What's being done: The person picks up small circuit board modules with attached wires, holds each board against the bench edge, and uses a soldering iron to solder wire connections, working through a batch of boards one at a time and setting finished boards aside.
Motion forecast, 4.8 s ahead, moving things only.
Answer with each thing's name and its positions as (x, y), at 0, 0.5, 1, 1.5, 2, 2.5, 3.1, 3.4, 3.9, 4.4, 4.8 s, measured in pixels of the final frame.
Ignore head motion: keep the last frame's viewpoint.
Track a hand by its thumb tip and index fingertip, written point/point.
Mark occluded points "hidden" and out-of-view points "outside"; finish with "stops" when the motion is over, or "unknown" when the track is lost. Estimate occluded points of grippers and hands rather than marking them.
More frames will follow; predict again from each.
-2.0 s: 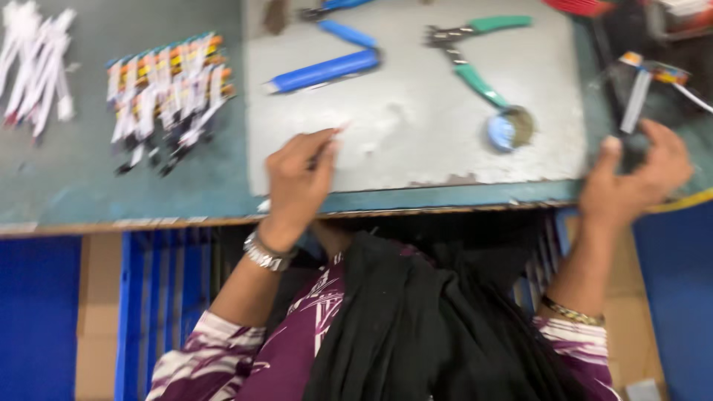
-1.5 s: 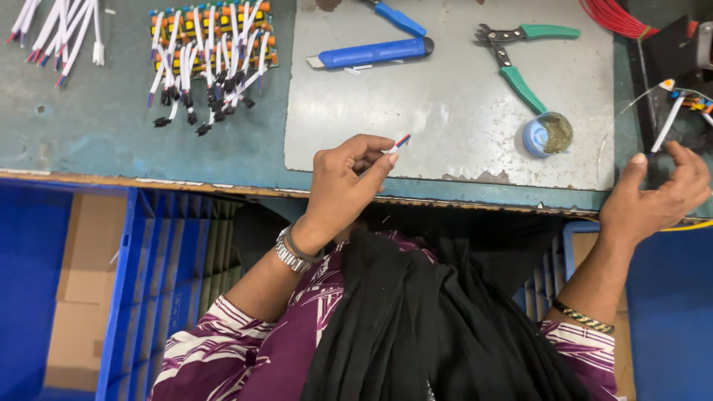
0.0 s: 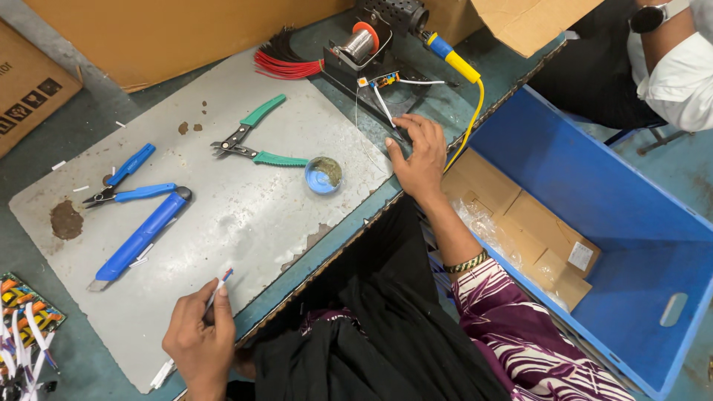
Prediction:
white cable with white connector and red/blue ends: (196, 324) (165, 334) (197, 324) (195, 330) (195, 332) (195, 330) (195, 331) (195, 331) (207, 311) (227, 239) (273, 154)
left hand: (221, 290)/(214, 282) (193, 296)/(189, 296) (227, 290)/(223, 287) (227, 293)/(223, 291) (227, 293)/(223, 291) (227, 293)/(223, 290) (226, 293)/(221, 291) (226, 290)/(222, 288) (237, 279)/(233, 274) (268, 213)/(264, 208) (309, 139)/(309, 137)
right hand: (389, 141)/(396, 123) (389, 143)/(397, 123) (391, 142)/(399, 122) (392, 142)/(398, 123) (392, 142)/(398, 123) (391, 142)/(397, 123) (392, 142)/(398, 123) (396, 141)/(402, 123) (407, 131)/(407, 114) (409, 147)/(411, 137) (386, 253)/(382, 241)

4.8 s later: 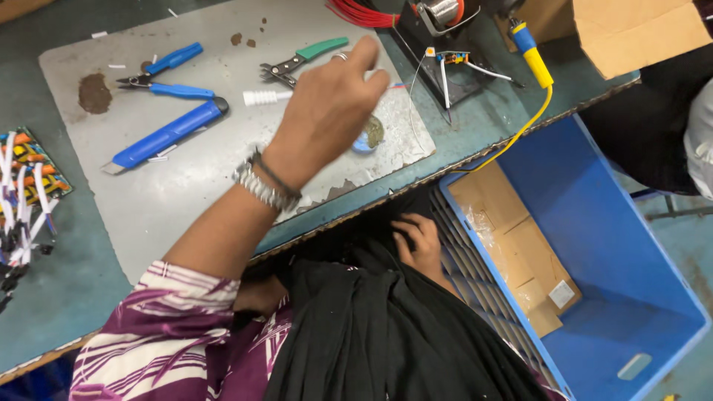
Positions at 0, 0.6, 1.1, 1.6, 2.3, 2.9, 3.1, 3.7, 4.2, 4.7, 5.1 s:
white cable with white connector and red/blue ends: (325, 92) (224, 132) (208, 139) (210, 143) (209, 142) (205, 134) (206, 127) (219, 114) (222, 122) (281, 198) (284, 204)
left hand: (365, 89)/(366, 87) (270, 124)/(266, 123) (257, 131)/(253, 132) (259, 134)/(256, 135) (256, 131)/(253, 130) (227, 130)/(232, 121) (225, 123)/(222, 124) (247, 114)/(242, 118) (248, 114)/(246, 113) (316, 184)/(314, 178) (320, 189)/(317, 185)
right hand: (393, 230)/(393, 217) (378, 217)/(376, 203) (367, 216)/(374, 198) (362, 212)/(374, 191) (359, 212)/(369, 194) (366, 218)/(373, 200) (367, 223)/(373, 204) (370, 221)/(376, 207) (377, 212)/(384, 199) (382, 212)/(382, 190) (349, 217)/(342, 181)

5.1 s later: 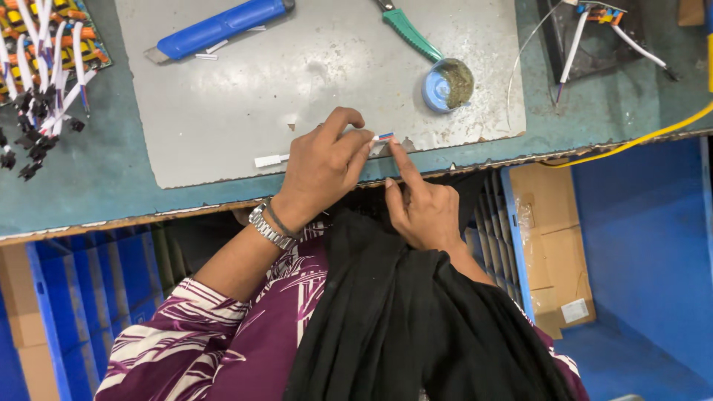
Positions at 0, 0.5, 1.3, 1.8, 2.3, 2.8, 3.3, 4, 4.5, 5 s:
white cable with white connector and red/blue ends: (324, 149) (293, 156) (282, 152) (289, 151) (301, 142) (301, 138) (293, 154) (282, 165) (215, 174) (156, 180)
small green circuit board with white wires: hidden hidden hidden hidden hidden hidden hidden outside outside (583, 152)
left hand: (369, 143)/(367, 138) (352, 147)/(352, 142) (345, 145)/(342, 144) (349, 145)/(349, 141) (355, 145)/(355, 140) (354, 149)/(352, 147) (345, 157)/(343, 150) (338, 160)/(338, 154) (254, 163)/(248, 157) (173, 164)/(159, 148)
right hand: (390, 182)/(395, 140) (376, 182)/(380, 144) (373, 182)/(386, 135) (379, 220)/(392, 223) (357, 151)/(356, 123) (370, 209)/(372, 200) (350, 214)/(353, 210) (686, 248)/outside outside (680, 162)/(665, 163)

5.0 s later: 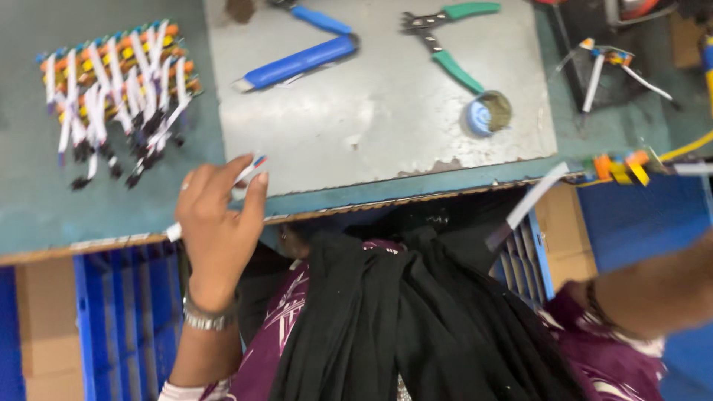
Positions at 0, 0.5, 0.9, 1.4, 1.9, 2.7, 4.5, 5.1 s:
white cable with white connector and red/blue ends: (218, 196) (185, 137) (185, 137) (185, 137) (185, 137) (185, 137) (185, 137) hidden
small green circuit board with white wires: (619, 168) (423, 110) (384, 134) (393, 141) (387, 147) (382, 144) (382, 130) (389, 142)
yellow and blue soldering iron: (709, 61) hidden hidden hidden hidden hidden hidden (495, 173)
left hand: (255, 177)/(245, 162) (366, 175)/(362, 155) (359, 153)/(363, 163) (349, 157)/(356, 154) (356, 159)/(357, 161) (355, 156)/(349, 163) (373, 154)/(368, 126) (380, 165)/(372, 140)
right hand: outside/(703, 173) (512, 53)/(531, 55) (333, 198)/(326, 191) (401, 183)/(402, 182) (523, 163)/(527, 158) (479, 158)/(485, 144) outside (505, 172)/(520, 155)

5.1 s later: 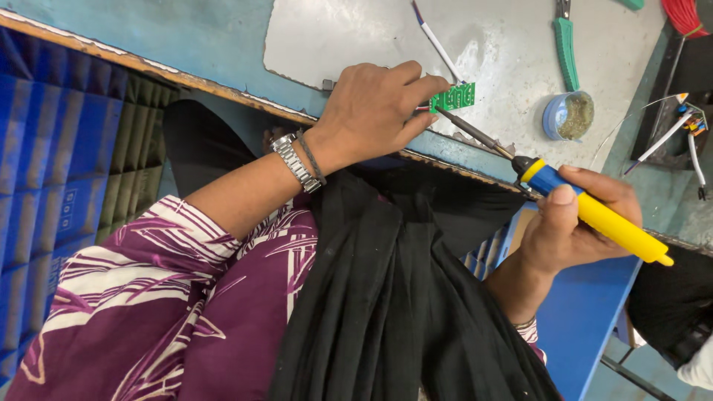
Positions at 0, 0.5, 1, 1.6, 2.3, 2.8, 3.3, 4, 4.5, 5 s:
yellow and blue soldering iron: (557, 187) (553, 182) (552, 175) (555, 168) (559, 171) (555, 170) (555, 170) (560, 170) (553, 171) (553, 170)
right hand: (568, 191)/(582, 180) (563, 182)/(575, 172) (559, 176)/(570, 165) (571, 165)/(573, 159) (572, 172)/(582, 161) (565, 168)/(572, 162) (562, 168)/(575, 160) (569, 174)/(581, 163) (560, 172)/(573, 160) (557, 167)/(572, 158)

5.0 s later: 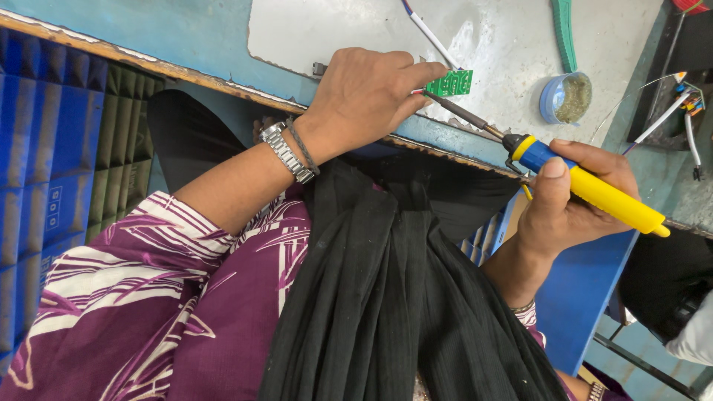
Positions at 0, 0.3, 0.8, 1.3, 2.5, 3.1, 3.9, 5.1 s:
small green circuit board with white wires: (449, 84) (449, 82) (447, 80) (442, 82) (412, 124) (415, 125) (415, 130) (396, 118)
yellow and blue soldering iron: (549, 163) (546, 164) (544, 161) (584, 159) (482, 98) (479, 98) (467, 99) (488, 93)
left hand: (428, 101)/(440, 70) (427, 101)/(439, 69) (426, 96)/(437, 66) (420, 97)/(424, 65) (391, 103)/(382, 124) (380, 96)/(374, 115) (386, 101)/(378, 127) (395, 125)/(386, 125)
right hand: (553, 159)/(569, 151) (545, 159)/(561, 152) (539, 156)/(555, 148) (608, 177)/(626, 157) (394, 143)/(475, 111) (403, 134)/(468, 107) (405, 137)/(452, 105) (399, 125)/(481, 105)

